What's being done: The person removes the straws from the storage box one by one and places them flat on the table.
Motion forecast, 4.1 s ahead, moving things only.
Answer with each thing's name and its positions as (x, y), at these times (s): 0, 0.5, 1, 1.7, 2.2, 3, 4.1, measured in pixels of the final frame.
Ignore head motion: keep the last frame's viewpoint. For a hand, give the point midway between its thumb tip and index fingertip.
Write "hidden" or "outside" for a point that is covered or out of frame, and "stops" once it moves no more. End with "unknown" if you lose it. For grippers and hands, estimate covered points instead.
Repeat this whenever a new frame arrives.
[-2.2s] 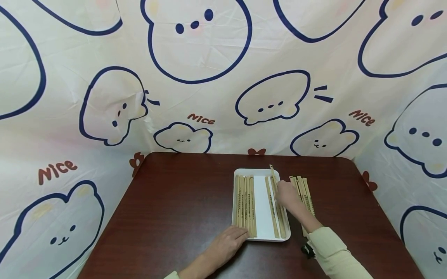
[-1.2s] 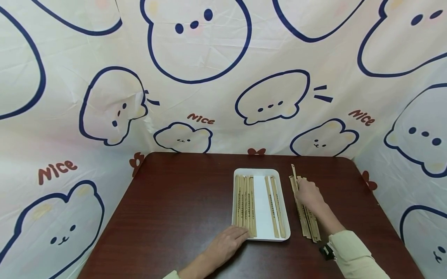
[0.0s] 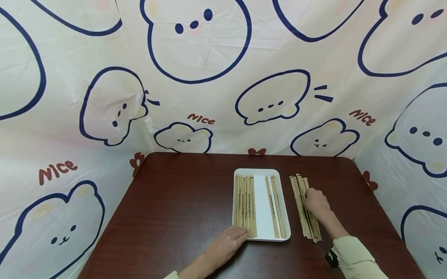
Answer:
right hand: (304, 202) (304, 203) (294, 197) (271, 196) (269, 201) (268, 204) (268, 199)

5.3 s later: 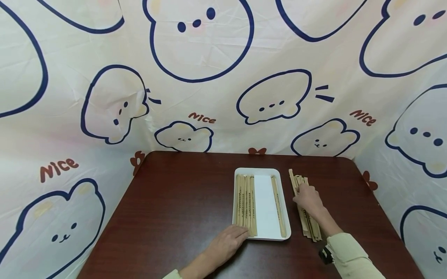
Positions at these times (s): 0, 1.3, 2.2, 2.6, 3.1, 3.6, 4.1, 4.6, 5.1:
right hand: (294, 198) (298, 202) (281, 196) (274, 196) (269, 197) (268, 197) (267, 198) stops

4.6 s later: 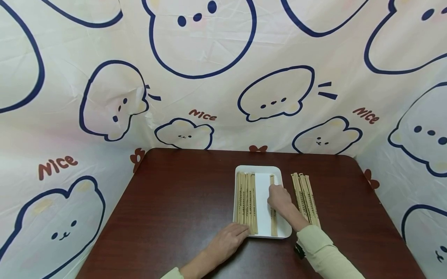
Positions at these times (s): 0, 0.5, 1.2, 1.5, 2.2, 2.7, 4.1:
paper-wrapped straw: (273, 205) (274, 205) (273, 204) (273, 204) (273, 200) (285, 197) (303, 203)
right hand: (267, 197) (265, 196) (265, 199) (265, 198) (268, 195) (280, 192) (297, 198)

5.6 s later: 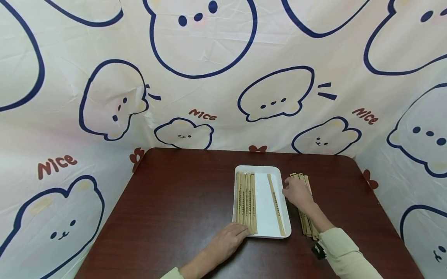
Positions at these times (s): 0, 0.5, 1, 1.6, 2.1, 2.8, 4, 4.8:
paper-wrapped straw: (276, 205) (276, 205) (276, 205) (275, 204) (276, 204) (277, 202) (303, 200) (308, 204)
right hand: (281, 187) (270, 190) (269, 197) (268, 197) (266, 197) (270, 195) (297, 193) (301, 196)

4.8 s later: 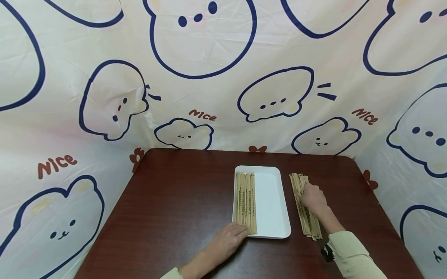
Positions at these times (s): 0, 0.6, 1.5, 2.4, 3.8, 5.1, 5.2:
left hand: (241, 234) (241, 234) (241, 234) (241, 234) (245, 220) (241, 207) (241, 207)
right hand: (300, 196) (287, 194) (267, 218) (268, 237) stops

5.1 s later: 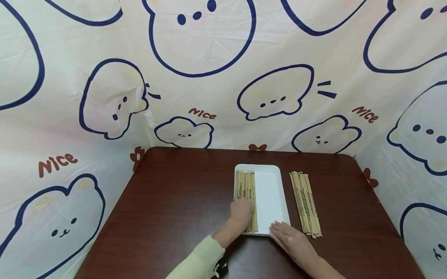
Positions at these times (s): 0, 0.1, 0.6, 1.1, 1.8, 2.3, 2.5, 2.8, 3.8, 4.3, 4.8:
paper-wrapped straw: (245, 201) (245, 201) (246, 201) (248, 201) (248, 201) (238, 195) (231, 194) (220, 195) (212, 198) stops
left hand: (241, 205) (241, 205) (243, 207) (243, 207) (244, 204) (234, 198) (228, 197) (218, 197) (208, 199) (210, 199) (222, 192)

